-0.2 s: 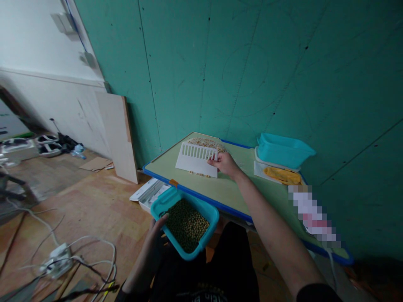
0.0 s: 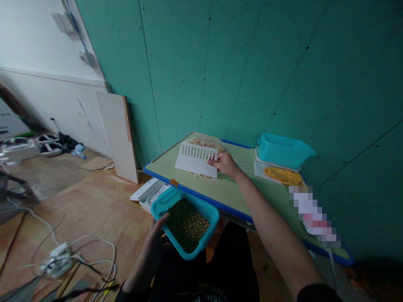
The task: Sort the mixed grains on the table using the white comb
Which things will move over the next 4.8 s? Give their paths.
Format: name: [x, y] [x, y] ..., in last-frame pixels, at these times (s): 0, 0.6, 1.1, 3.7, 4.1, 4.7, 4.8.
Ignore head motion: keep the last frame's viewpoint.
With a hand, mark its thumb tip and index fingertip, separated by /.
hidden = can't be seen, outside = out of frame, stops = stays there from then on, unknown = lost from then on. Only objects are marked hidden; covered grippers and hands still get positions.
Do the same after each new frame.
white slotted plastic comb: [197, 159] [196, 160] [193, 162] [235, 196] [231, 183] [219, 180] [219, 179]
left hand: [169, 215]/[166, 211] [169, 217]/[166, 211] [169, 216]/[167, 211] [176, 211]/[175, 207] unknown
right hand: [205, 163]/[207, 163] [205, 163]/[207, 164] [203, 166]/[206, 166] [248, 205]/[243, 205] [243, 193]/[241, 195] [229, 186]/[228, 189] [229, 186]/[229, 188]

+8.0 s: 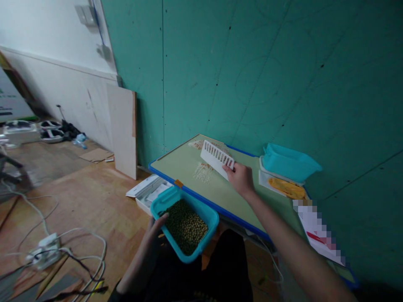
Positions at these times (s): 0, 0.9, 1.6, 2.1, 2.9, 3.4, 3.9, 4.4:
white slotted plastic comb: [217, 159] [208, 157] [202, 159] [199, 160] [196, 163] [194, 164] [192, 165] [191, 167]
teal basket of green and yellow beans: [185, 224] [182, 224] hidden hidden [180, 222] [179, 221] stops
right hand: [224, 166]/[226, 170] [214, 160]/[215, 163] [210, 162]/[211, 165] [206, 164]/[209, 166] [203, 166]/[205, 167] [202, 167]/[204, 168] [202, 168]/[203, 169] [200, 170]/[202, 171]

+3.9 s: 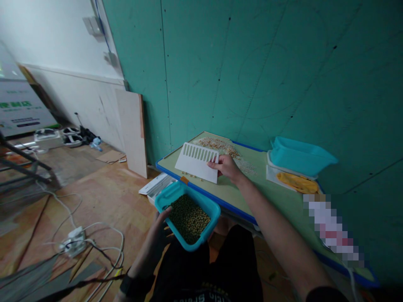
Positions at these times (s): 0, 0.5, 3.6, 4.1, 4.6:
white slotted plastic comb: [197, 162] [196, 164] [213, 182] [197, 175] [171, 174]
teal basket of green and yellow beans: [186, 215] [185, 214] [182, 211] [171, 206] [174, 211]
right hand: [206, 164]/[208, 165] [205, 167]/[207, 167] [221, 187]/[222, 192] [204, 179]/[207, 185] [189, 191]/[185, 188]

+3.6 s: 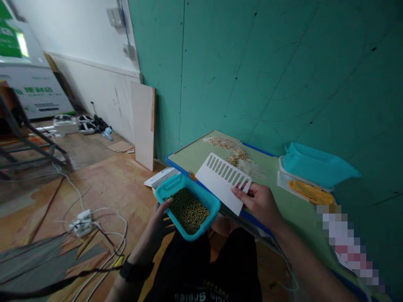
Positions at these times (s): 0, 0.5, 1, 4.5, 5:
white slotted plastic comb: [223, 182] [207, 173] [181, 170] [232, 154] [231, 153]
teal basket of green and yellow beans: [188, 207] [178, 202] [180, 207] hidden hidden
left hand: [171, 200]/[174, 198] [163, 197]/[163, 194] [169, 199]/[169, 198] unknown
right hand: [231, 188]/[232, 194] [215, 178]/[217, 185] [198, 188]/[194, 185] [239, 157]/[240, 158] [238, 157]/[240, 158]

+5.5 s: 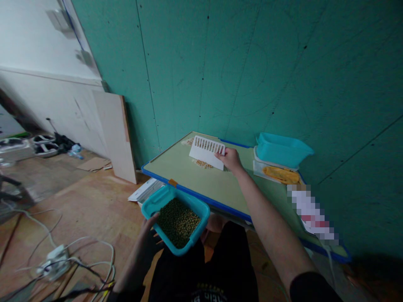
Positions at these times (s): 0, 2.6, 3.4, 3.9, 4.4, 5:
white slotted plastic comb: [207, 153] [198, 157] [195, 160] [193, 161] [188, 161] [187, 160]
teal basket of green and yellow beans: [176, 219] hidden hidden hidden [173, 217] [168, 215]
right hand: [215, 155]/[216, 155] [206, 159]/[207, 159] [204, 161]/[206, 161] [202, 162]/[204, 162] [197, 162]/[200, 163] [193, 163]/[194, 164]

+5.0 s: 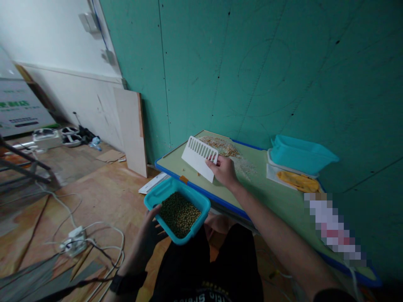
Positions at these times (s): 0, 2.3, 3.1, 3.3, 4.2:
white slotted plastic comb: [200, 158] [202, 158] [196, 162] [196, 163] [205, 169]
teal basket of green and yellow beans: [178, 211] hidden [186, 215] stops
right hand: [205, 161]/[206, 162] [210, 160]/[210, 161] [204, 165]/[204, 165] [204, 166]/[204, 165] [216, 173]/[215, 175]

